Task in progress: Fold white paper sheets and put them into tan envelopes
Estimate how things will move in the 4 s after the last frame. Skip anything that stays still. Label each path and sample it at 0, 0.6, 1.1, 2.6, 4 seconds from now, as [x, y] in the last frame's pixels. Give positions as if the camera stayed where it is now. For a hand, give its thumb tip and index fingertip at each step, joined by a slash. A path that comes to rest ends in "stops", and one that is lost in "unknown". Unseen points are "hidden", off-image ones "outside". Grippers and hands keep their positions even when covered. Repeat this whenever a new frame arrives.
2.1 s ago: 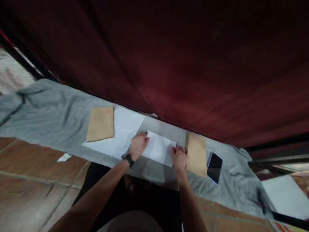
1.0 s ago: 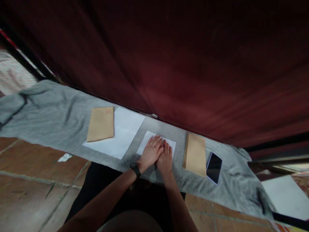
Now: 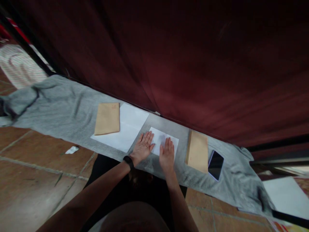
left hand: [153, 145]/[154, 135] [153, 145]/[153, 135] [165, 153]/[167, 142] [162, 145]/[164, 136] [150, 140]/[149, 131]
right hand: [162, 147]/[167, 139] [162, 155]/[168, 146] [167, 158]/[173, 149] [169, 150]/[173, 143] [171, 149]/[177, 143]

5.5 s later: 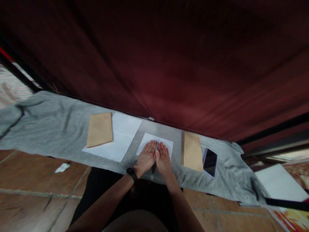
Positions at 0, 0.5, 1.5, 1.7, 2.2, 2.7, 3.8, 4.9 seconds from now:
folded white paper sheet: [155, 148] [156, 148] [166, 146] [159, 141] [149, 150] [150, 152] stops
left hand: [154, 153]/[157, 144] [151, 150]/[151, 141] [161, 158]/[164, 148] [153, 147]/[157, 146] [149, 161]/[152, 168] [155, 162]/[152, 150] [149, 157]/[149, 146] [145, 149]/[143, 140]
right hand: [158, 152]/[158, 144] [162, 147]/[164, 140] [181, 136]/[177, 132] [182, 136]/[177, 132] [160, 160]/[158, 152] [150, 164]/[149, 152] [160, 158]/[162, 149] [162, 153]/[167, 146]

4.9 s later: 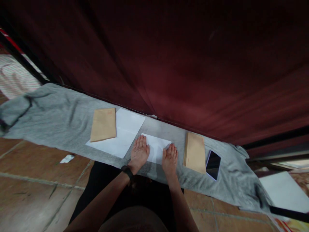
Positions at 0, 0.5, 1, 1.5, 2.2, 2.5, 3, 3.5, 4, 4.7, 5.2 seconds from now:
folded white paper sheet: [154, 150] [153, 149] [154, 149] [154, 150] [167, 136] [159, 144] [155, 155] [156, 153] [156, 151] stops
left hand: [148, 147]/[146, 137] [153, 148]/[155, 140] [149, 147]/[149, 138] [146, 152]/[144, 141] [146, 152]/[143, 141] [138, 154]/[139, 141] [143, 170]/[151, 168] [146, 158]/[146, 159] [147, 151]/[145, 152] [148, 145]/[146, 145] [149, 145]/[146, 144]
right hand: [165, 152]/[169, 145] [155, 148]/[156, 140] [160, 149]/[163, 142] [168, 147]/[171, 140] [182, 142]/[179, 139] [162, 161]/[157, 156] [161, 174]/[155, 169] [167, 163]/[165, 163] [167, 157]/[167, 159] [167, 150]/[170, 152] [160, 151]/[161, 144]

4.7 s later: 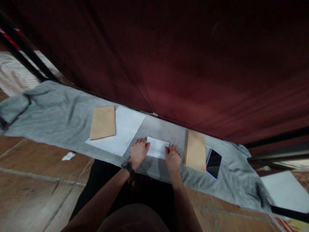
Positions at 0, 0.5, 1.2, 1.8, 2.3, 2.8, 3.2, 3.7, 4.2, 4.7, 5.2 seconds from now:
left hand: [148, 143]/[145, 143] [148, 143]/[146, 142] [147, 146]/[150, 142] [154, 149]/[156, 144] [160, 159]/[158, 147] [152, 158]/[152, 147] [149, 158]/[152, 147] [151, 158]/[152, 147] [153, 157]/[149, 146] [163, 154]/[163, 144] [158, 158]/[153, 144]
right hand: [167, 148]/[170, 150] [159, 149]/[161, 143] [160, 155]/[164, 146] [164, 157]/[167, 148] [165, 158]/[167, 149] [160, 155]/[161, 145] [150, 153]/[150, 144] [159, 153]/[163, 144] [167, 153]/[170, 146] [167, 155]/[169, 147] [168, 151]/[167, 151]

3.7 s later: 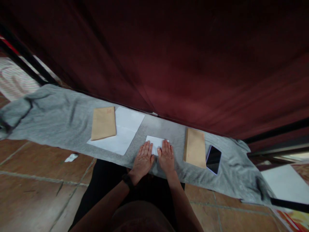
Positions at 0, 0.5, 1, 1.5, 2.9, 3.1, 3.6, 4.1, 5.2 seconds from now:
folded white paper sheet: [156, 146] [157, 147] [156, 146] [157, 148] [151, 148] [152, 147] [153, 145] [153, 148] [145, 154]
left hand: [152, 156]/[152, 145] [153, 155]/[149, 144] [164, 152]/[163, 142] [158, 156]/[153, 142] [153, 156]/[156, 145] [153, 154]/[156, 143] [150, 152]/[149, 142] [146, 153]/[143, 143] [144, 160]/[144, 149]
right hand: [160, 151]/[163, 142] [167, 151]/[170, 144] [167, 153]/[169, 145] [168, 148]/[167, 149] [158, 150]/[155, 144] [154, 152]/[153, 143] [157, 154]/[159, 144] [165, 153]/[168, 144] [149, 155]/[146, 150]

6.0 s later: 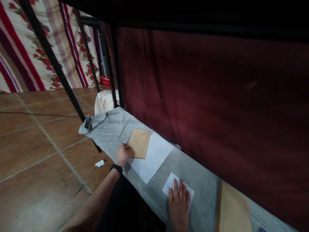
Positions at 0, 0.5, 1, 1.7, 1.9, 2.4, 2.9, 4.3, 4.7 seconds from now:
folded white paper sheet: [178, 192] [181, 194] [188, 192] stops
tan envelope: [138, 144] [156, 163] [167, 178] [170, 185] [170, 192] [170, 199] [169, 198] [172, 206] [172, 204]
left hand: [131, 148]/[128, 147] [151, 175]/[146, 176] [167, 193]/[164, 190] [171, 209]/[176, 185] [169, 209]/[181, 183] [166, 215]/[180, 188] [167, 217]/[180, 189] [168, 220]/[184, 199] [166, 221]/[183, 197]
right hand: [173, 195]/[171, 187] [176, 191]/[175, 182] [178, 197]/[174, 191] [187, 203]/[185, 195] [187, 207]/[184, 199] [192, 213]/[188, 205] [194, 215]/[189, 212] unknown

